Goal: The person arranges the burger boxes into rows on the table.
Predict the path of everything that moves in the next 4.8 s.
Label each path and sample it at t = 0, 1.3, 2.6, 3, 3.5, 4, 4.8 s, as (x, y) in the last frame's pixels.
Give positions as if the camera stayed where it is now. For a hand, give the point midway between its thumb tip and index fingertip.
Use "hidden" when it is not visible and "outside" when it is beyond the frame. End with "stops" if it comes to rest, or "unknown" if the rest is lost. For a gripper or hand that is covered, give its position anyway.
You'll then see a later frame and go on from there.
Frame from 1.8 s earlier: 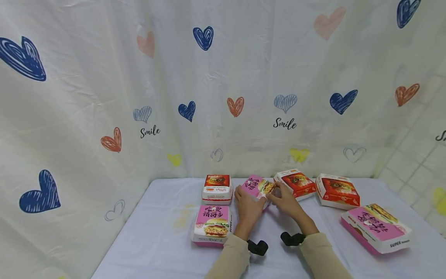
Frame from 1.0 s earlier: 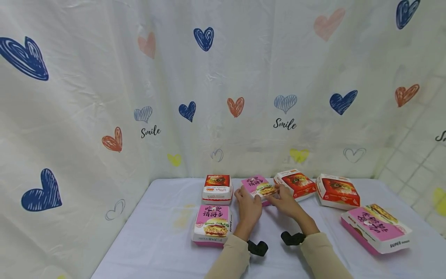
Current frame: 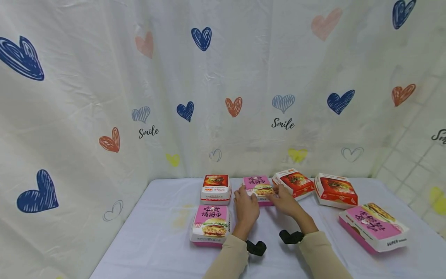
red and white burger box: (293, 184) (293, 184) (293, 184) (292, 184) (293, 184) (295, 187) (304, 200)
left hand: (255, 190) (254, 189) (300, 201) (301, 198) (305, 194) (303, 197) (304, 207)
right hand: (276, 194) (277, 195) (309, 179) (311, 181) (313, 182) (315, 184) (324, 193)

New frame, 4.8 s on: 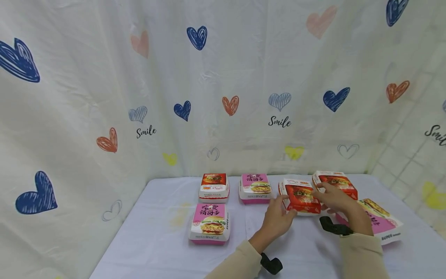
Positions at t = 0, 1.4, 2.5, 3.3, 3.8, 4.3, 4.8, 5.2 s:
red and white burger box: (300, 197) (291, 216) (284, 219) (277, 219) (275, 218) (275, 218) (271, 220) (268, 221)
left hand: (300, 204) (287, 219) (279, 214) (277, 216) (275, 216) (274, 217) (271, 218) (269, 218)
right hand: (321, 190) (306, 206) (304, 213) (299, 218) (297, 213) (289, 204) (287, 209) (288, 211)

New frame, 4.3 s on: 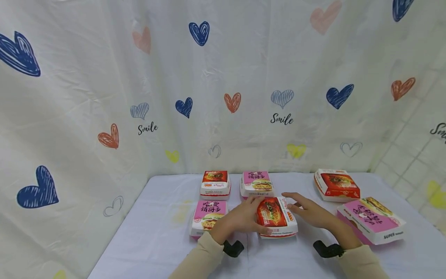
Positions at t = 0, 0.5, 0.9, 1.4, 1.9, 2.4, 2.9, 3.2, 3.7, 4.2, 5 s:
red and white burger box: (276, 216) (272, 217) (269, 219) (268, 218) (269, 217) (268, 217) (268, 215) (266, 215) stops
left hand: (275, 214) (272, 216) (270, 216) (266, 215) (262, 212) (260, 209) (265, 208) (265, 211) stops
right hand: (290, 202) (289, 207) (290, 209) (290, 210) (292, 213) (291, 215) (290, 216) (288, 215) (284, 210) stops

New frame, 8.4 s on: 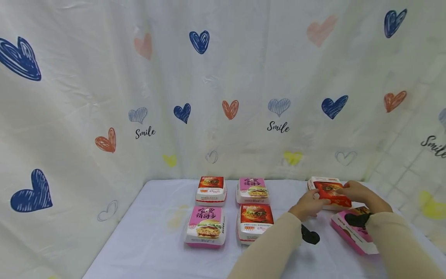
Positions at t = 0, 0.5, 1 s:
red and white burger box: (330, 192) (323, 192) (315, 192)
left hand: (331, 195) (327, 197) (318, 197)

